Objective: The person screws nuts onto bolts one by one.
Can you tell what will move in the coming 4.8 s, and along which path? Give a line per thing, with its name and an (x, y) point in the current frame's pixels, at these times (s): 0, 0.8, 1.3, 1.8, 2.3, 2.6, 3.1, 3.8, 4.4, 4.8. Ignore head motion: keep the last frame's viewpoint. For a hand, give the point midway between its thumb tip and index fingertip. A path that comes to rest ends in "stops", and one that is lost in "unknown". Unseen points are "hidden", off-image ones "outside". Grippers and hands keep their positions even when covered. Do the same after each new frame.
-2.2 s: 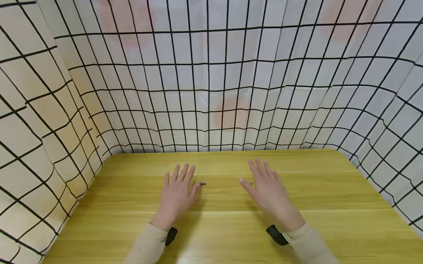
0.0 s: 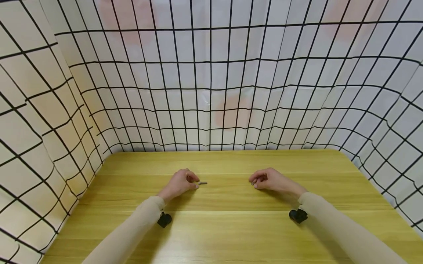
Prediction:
small metal bolt: (203, 183) (203, 183) (203, 184) (203, 182) (203, 179) (202, 173) (203, 164) stops
small metal nut: (252, 183) (252, 183) (252, 183) (252, 181) (252, 181) (251, 180) (252, 174) (249, 169) (241, 168) (238, 167)
left hand: (207, 182) (209, 183) (209, 183) (209, 181) (208, 177) (207, 172) (209, 164) stops
right hand: (259, 182) (258, 183) (258, 182) (259, 180) (258, 179) (258, 179) (259, 173) (256, 169) (248, 168) (245, 167)

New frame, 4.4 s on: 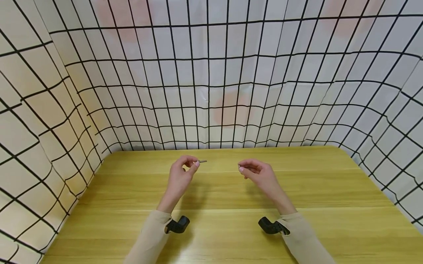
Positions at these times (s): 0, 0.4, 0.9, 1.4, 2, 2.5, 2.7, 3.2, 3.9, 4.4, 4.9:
small metal bolt: (202, 161) (205, 162) (208, 164) (210, 164) (214, 165) (215, 167) stops
small metal nut: (239, 166) (236, 165) (231, 164) (226, 165) (222, 165) stops
left hand: (208, 161) (209, 162) (212, 163) (215, 164) (218, 165) (219, 167) (218, 167) (219, 167) stops
right hand: (247, 166) (244, 165) (239, 164) (233, 164) (230, 165) (228, 166) stops

